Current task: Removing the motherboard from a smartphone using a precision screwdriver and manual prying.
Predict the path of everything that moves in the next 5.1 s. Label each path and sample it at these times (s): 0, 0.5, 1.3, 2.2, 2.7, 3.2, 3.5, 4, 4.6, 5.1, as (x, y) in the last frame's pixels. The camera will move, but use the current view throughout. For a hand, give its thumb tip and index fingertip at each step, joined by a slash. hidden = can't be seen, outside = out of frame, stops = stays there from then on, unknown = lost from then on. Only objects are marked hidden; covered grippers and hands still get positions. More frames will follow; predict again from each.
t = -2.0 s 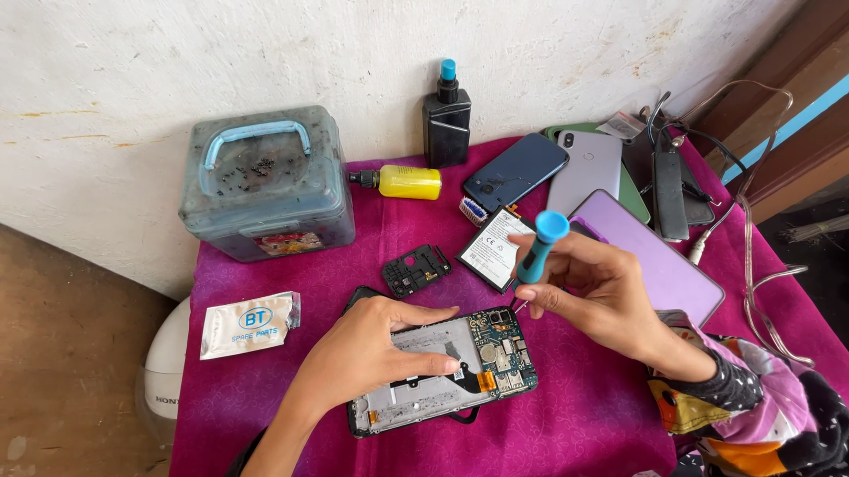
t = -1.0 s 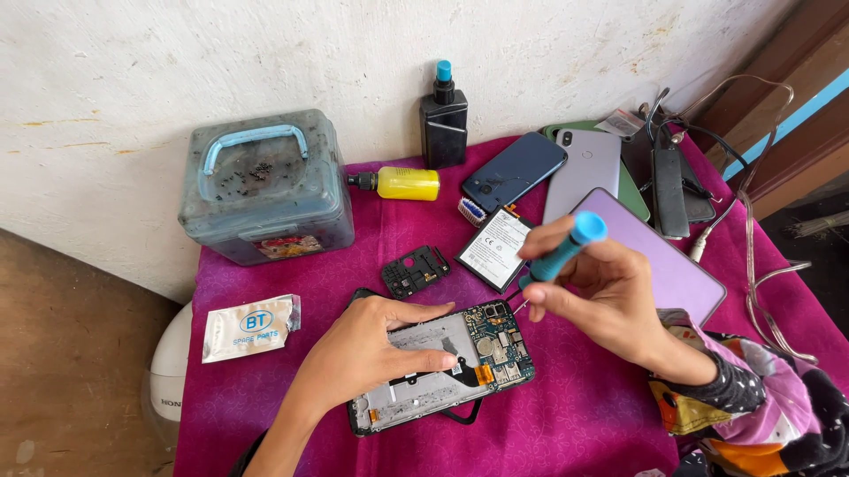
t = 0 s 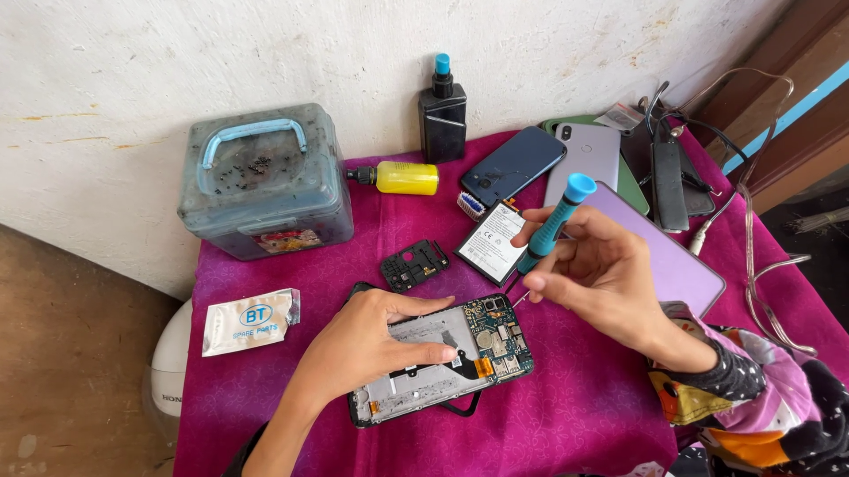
blue precision screwdriver: (545, 237) (545, 243) (561, 248) (577, 188) (540, 260) (507, 324) (489, 358) stops
opened smartphone frame: (439, 359) (437, 359) (433, 352) (453, 353) (431, 328) (445, 334) (442, 330) (426, 338) (437, 354) (439, 357)
smartphone motherboard: (499, 337) (499, 337) (499, 337) (507, 320) (471, 271) (486, 276) (479, 271) (447, 270) (462, 290) (463, 293)
left hand: (455, 356)/(456, 303) (454, 356)/(452, 302) (449, 350)/(448, 295) (457, 347)/(462, 317) (441, 307)/(444, 304) (457, 313)/(467, 279) (452, 308)/(462, 281) (428, 316)/(434, 289) (458, 307)/(465, 309) (457, 309)/(463, 312)
right hand: (529, 283)/(531, 222) (552, 248)/(531, 210) (524, 260)/(512, 259) (555, 200)/(539, 207) (503, 296)/(497, 289) (494, 321)/(509, 308) (529, 305)/(528, 306) (519, 293)/(515, 299) (525, 301)/(514, 303) (523, 310)/(510, 307)

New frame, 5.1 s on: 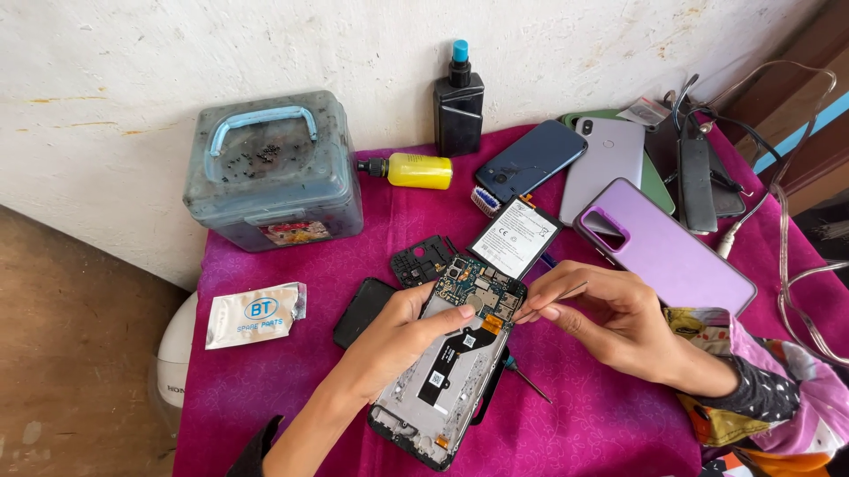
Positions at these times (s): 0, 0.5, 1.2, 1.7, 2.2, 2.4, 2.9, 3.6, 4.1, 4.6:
smartphone motherboard: (480, 291) (480, 292) (477, 288) (473, 283) (477, 284) (478, 284) (481, 289) (489, 294) (495, 302) (499, 306)
thin metal pry tool: (547, 306) (547, 314) (550, 320) (546, 319) (551, 331) (552, 332) (550, 336) (572, 269) (560, 251) (565, 269)
left hand: (473, 308)/(479, 311) (472, 309)/(477, 311) (470, 307)/(477, 308) (468, 299)/(482, 295) (473, 304)/(486, 297) (472, 303)/(484, 301) (475, 306)/(489, 304) (483, 312)/(493, 310) (490, 322)/(500, 313) (494, 325)/(498, 321)
right hand: (545, 311)/(531, 307) (547, 319)/(535, 313) (544, 326)/(539, 323) (537, 325)/(548, 328) (534, 331)/(567, 344) (537, 334)/(569, 345) (529, 335)/(564, 347) (572, 275)/(600, 289) (564, 255)/(548, 247) (545, 285)/(535, 282)

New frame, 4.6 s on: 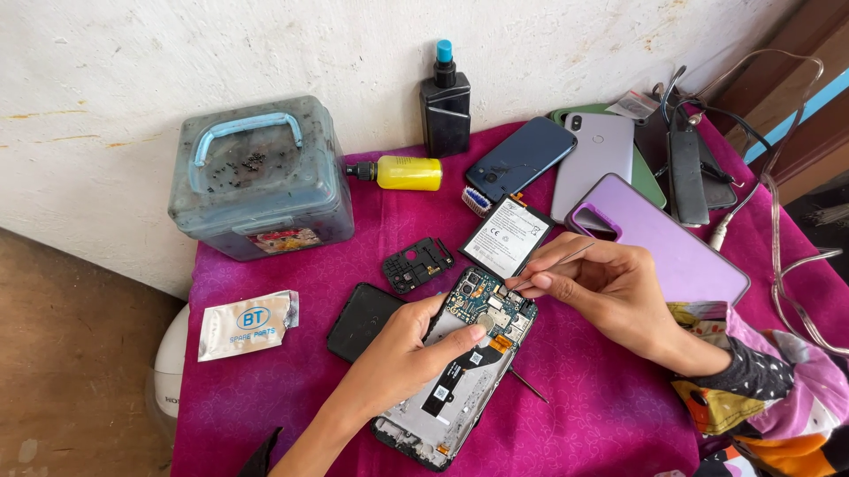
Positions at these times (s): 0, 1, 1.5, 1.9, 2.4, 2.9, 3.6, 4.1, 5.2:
smartphone motherboard: (491, 306) (495, 309) (495, 309) (496, 310) (496, 309) (494, 306) (487, 300) (491, 300) (486, 290)
thin metal pry tool: (554, 266) (548, 259) (548, 258) (557, 239) (554, 247) (567, 242) (540, 276) (520, 303) (540, 296)
left hand: (485, 326)/(490, 321) (489, 329)/(490, 323) (489, 330)/(489, 326) (488, 330)/(490, 325) (489, 330)/(488, 328) (486, 328)/(491, 316) (486, 326)/(484, 323) (486, 327)/(491, 310) (474, 313)/(484, 289)
right hand: (536, 283)/(525, 280) (542, 275)/(534, 263) (541, 274)/(532, 266) (547, 257)/(529, 237) (544, 265)/(530, 259) (566, 248)/(539, 243) (494, 337)/(497, 278) (492, 333)/(496, 274) (511, 335)/(495, 277)

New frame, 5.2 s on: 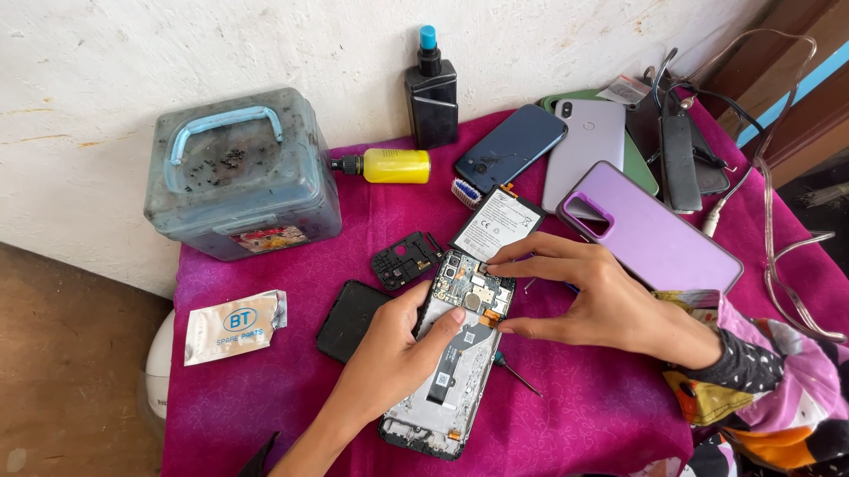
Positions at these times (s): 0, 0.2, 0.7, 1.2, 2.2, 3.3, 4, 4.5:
opened smartphone frame: (448, 354) (445, 349) (449, 349) (450, 357) (451, 361) (432, 351) (366, 287) (423, 283)
smartphone motherboard: (475, 286) (466, 277) (461, 276) (471, 285) (473, 286) (496, 246) (498, 263) (504, 275)
left hand: (463, 310)/(474, 285) (457, 299)/(466, 284) (472, 307)/(469, 280) (484, 324)/(476, 286) (485, 325)/(476, 291) (431, 283)/(416, 276) (352, 232)/(364, 209) (460, 230)/(465, 221)
right hand: (502, 332)/(484, 273) (497, 319)/(488, 291) (495, 324)/(484, 314) (493, 317)/(488, 283) (481, 312)/(480, 260) (518, 227)/(540, 263) (518, 242)/(518, 274) (518, 253)/(517, 286)

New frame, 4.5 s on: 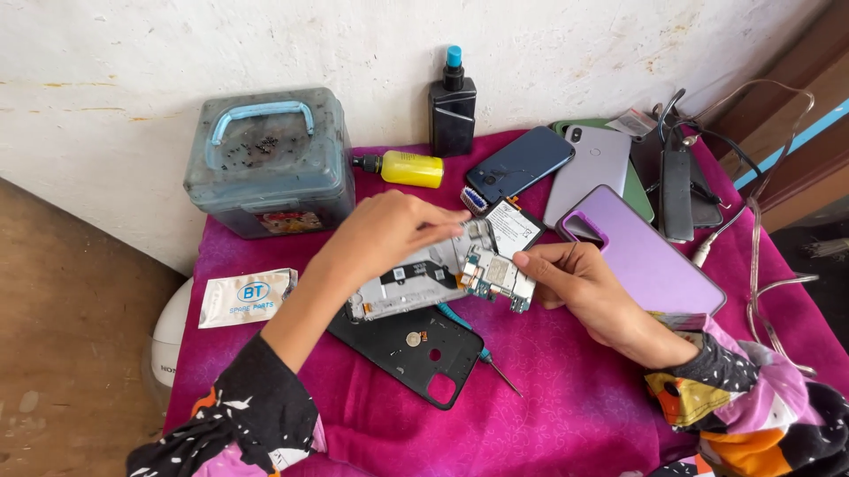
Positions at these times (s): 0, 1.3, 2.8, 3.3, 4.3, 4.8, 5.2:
smartphone motherboard: (497, 277) (473, 297) (465, 302) stops
left hand: (461, 229)/(467, 223) (463, 294)/(467, 289) (455, 305)/(462, 289) (454, 303)/(461, 286) (454, 302)/(464, 290) stops
right hand: (512, 258)/(508, 289) (528, 244)/(493, 241) (507, 316)/(490, 298) (504, 320)/(487, 301) (496, 316)/(485, 309) (498, 317)/(485, 315) (501, 321)/(490, 310)

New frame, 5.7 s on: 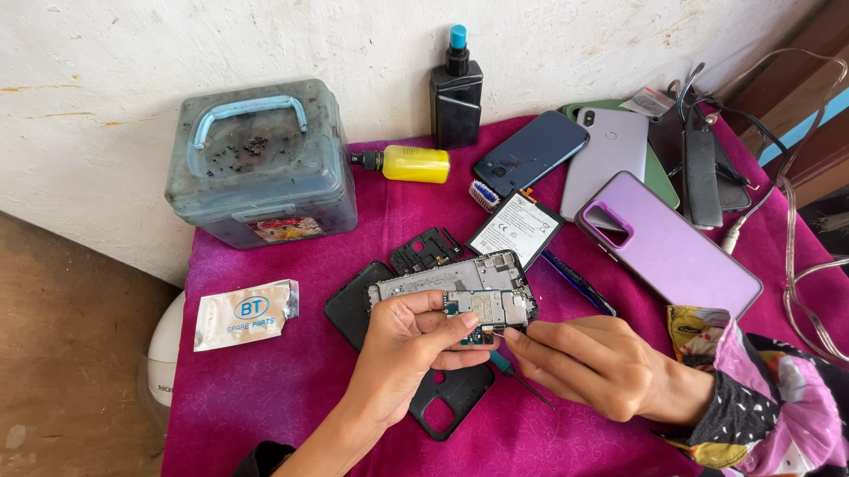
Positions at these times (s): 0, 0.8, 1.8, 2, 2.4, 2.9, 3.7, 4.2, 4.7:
smartphone motherboard: (482, 314) (475, 303) (497, 314) (495, 309) (478, 287) (472, 298) (466, 298) (466, 298) (459, 293)
thin metal pry tool: (520, 337) (543, 323) (542, 293) (543, 289) (523, 311) (542, 315) (529, 324) (528, 323) (520, 322)
left hand: (477, 317)/(488, 299) (469, 308)/(470, 283) (487, 325)/(470, 327) (485, 324)/(475, 315) (472, 304)/(456, 264) (474, 317)/(451, 303) (476, 318)/(443, 311) (479, 320)/(449, 314) (476, 313)/(471, 291)
right hand: (520, 361)/(516, 334) (517, 331)/(526, 318) (519, 325)/(518, 302) (524, 321)/(517, 294) (534, 323)/(509, 307) (533, 332)/(520, 314) (533, 332)/(528, 324) (527, 334)/(535, 330) (521, 332)/(540, 336)

